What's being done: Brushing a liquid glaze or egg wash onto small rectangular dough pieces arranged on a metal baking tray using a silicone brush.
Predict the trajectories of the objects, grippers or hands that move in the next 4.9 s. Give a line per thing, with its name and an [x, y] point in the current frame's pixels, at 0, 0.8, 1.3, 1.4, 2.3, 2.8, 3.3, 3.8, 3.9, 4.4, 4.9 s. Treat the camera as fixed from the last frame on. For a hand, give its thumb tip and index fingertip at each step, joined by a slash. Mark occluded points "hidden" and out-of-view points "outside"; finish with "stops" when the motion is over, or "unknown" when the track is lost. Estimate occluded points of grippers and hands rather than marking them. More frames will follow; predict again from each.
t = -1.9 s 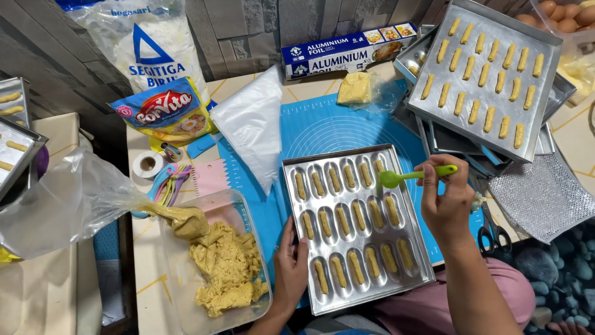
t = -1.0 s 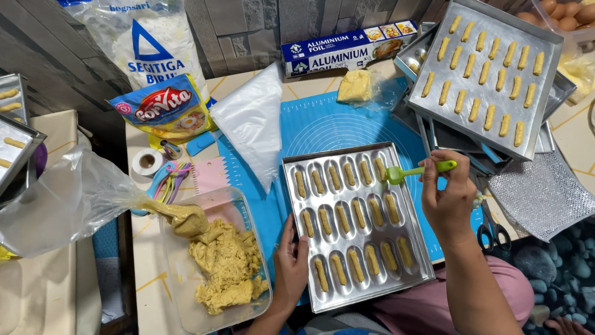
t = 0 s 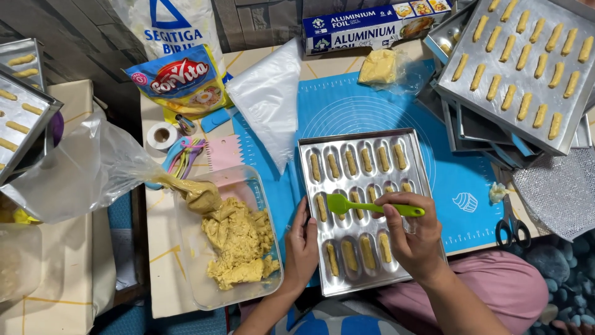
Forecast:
green silicone spatula: [375, 207] [368, 193] [378, 192] [376, 192] [375, 214] [377, 217] [352, 228] [373, 221] [370, 223] [385, 212] [409, 195]
right hand: [383, 210]/[394, 197] [383, 201]/[387, 189] [394, 197]/[397, 187] [393, 197]/[395, 185] [388, 213]/[399, 201] [388, 215]/[400, 202] [365, 240]/[363, 222] [384, 230]/[386, 212] [380, 230]/[381, 213] [402, 216]/[402, 205] [428, 198]/[440, 186]

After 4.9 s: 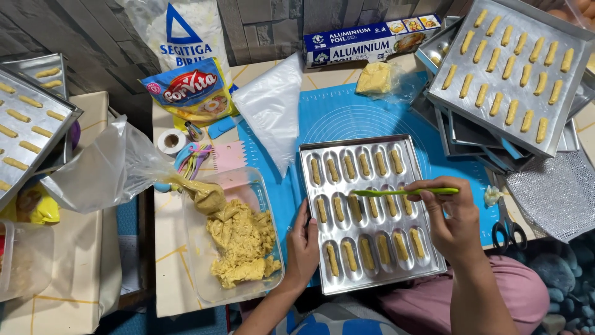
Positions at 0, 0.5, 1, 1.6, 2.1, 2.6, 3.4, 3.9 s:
green silicone spatula: [403, 193] [396, 191] [399, 212] [404, 221] [432, 187] [420, 190] [432, 179] [432, 181]
right hand: [421, 195]/[431, 183] [412, 197]/[417, 185] [420, 223]/[417, 210] [416, 228]/[422, 215] [454, 196]/[466, 186] [437, 197]/[447, 185] [448, 179]/[463, 172] [447, 178]/[460, 174]

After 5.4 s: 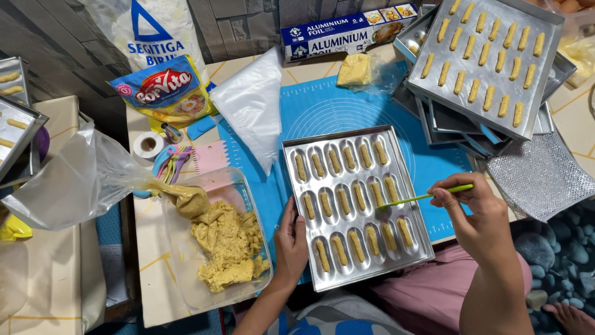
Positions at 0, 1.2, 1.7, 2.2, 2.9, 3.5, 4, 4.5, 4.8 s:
green silicone spatula: [423, 197] [430, 171] [435, 171] [444, 175] [433, 183] [449, 199] [453, 212] [468, 232] [457, 235]
right hand: [435, 194]/[443, 185] [443, 170]/[453, 163] [451, 165]/[463, 159] [459, 165]/[471, 161] [448, 174]/[460, 169] [468, 200]/[472, 188] [476, 213]/[480, 203] [492, 225]/[505, 220] [478, 231]/[491, 225]

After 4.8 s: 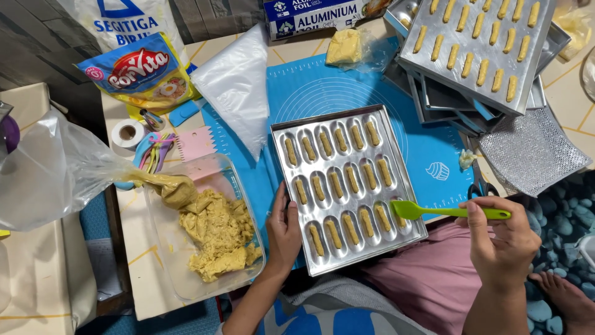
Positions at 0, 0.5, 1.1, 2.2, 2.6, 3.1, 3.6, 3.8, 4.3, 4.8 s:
green silicone spatula: [450, 212] [456, 225] [475, 226] [436, 228] [440, 232] [433, 207] [434, 211] [437, 211] [445, 225] [433, 225]
right hand: [470, 208]/[483, 201] [483, 231]/[495, 220] [497, 230]/[515, 220] [458, 225]/[467, 221] [460, 227]/[470, 224] [460, 215]/[466, 204] [459, 220]/[464, 209] [463, 218]/[467, 208] [471, 224]/[478, 216] [460, 225]/[466, 218]

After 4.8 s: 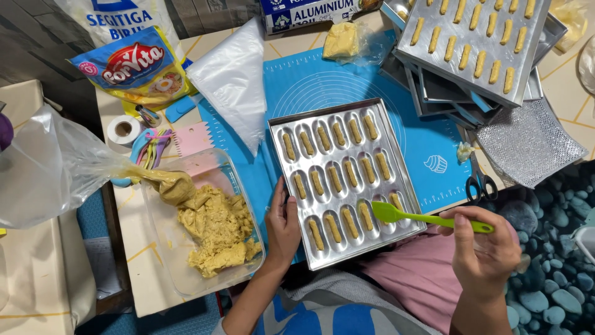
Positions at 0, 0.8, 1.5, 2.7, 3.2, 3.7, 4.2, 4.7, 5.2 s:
green silicone spatula: [430, 219] [411, 207] [414, 220] [424, 236] [410, 209] [420, 214] [407, 220] [404, 239] [401, 205]
right hand: [457, 218]/[462, 211] [437, 218]/[438, 205] [437, 216]/[443, 205] [447, 235]/[453, 223] [434, 219]/[434, 204] [446, 211]/[450, 201] [436, 217]/[435, 207] [429, 235]/[432, 222] [433, 218]/[430, 204]

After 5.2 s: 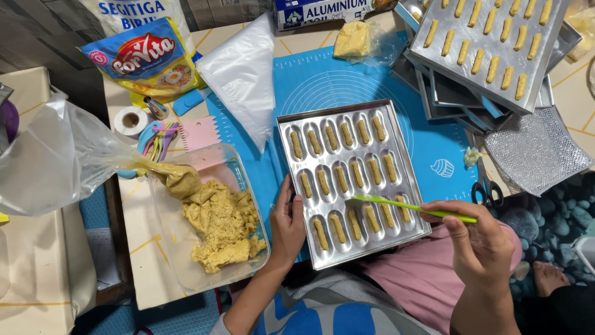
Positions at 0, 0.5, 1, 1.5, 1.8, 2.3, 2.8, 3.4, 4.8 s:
green silicone spatula: [412, 207] [398, 215] [384, 219] [389, 227] [392, 226] [380, 229] [373, 242] [400, 225] [371, 232]
metal baking tray with oval molds of dough: [352, 182] [352, 182] [351, 182] [352, 182] [351, 183] [351, 182] [350, 182] [350, 185] [340, 135]
left hand: [300, 199]/[289, 174] [300, 199]/[289, 175] [300, 199]/[289, 175] [300, 199]/[289, 176] [300, 199]/[289, 175] [299, 199]/[288, 176] [299, 199]/[288, 174] [302, 202]/[286, 177] [294, 168]/[276, 145]
right hand: [445, 221]/[442, 207] [427, 228]/[426, 215] [409, 233]/[409, 218] [412, 224]/[413, 211] [422, 222]/[421, 209] [409, 226]/[407, 214] [406, 240]/[397, 226] [437, 224]/[436, 209] [390, 247]/[398, 237]

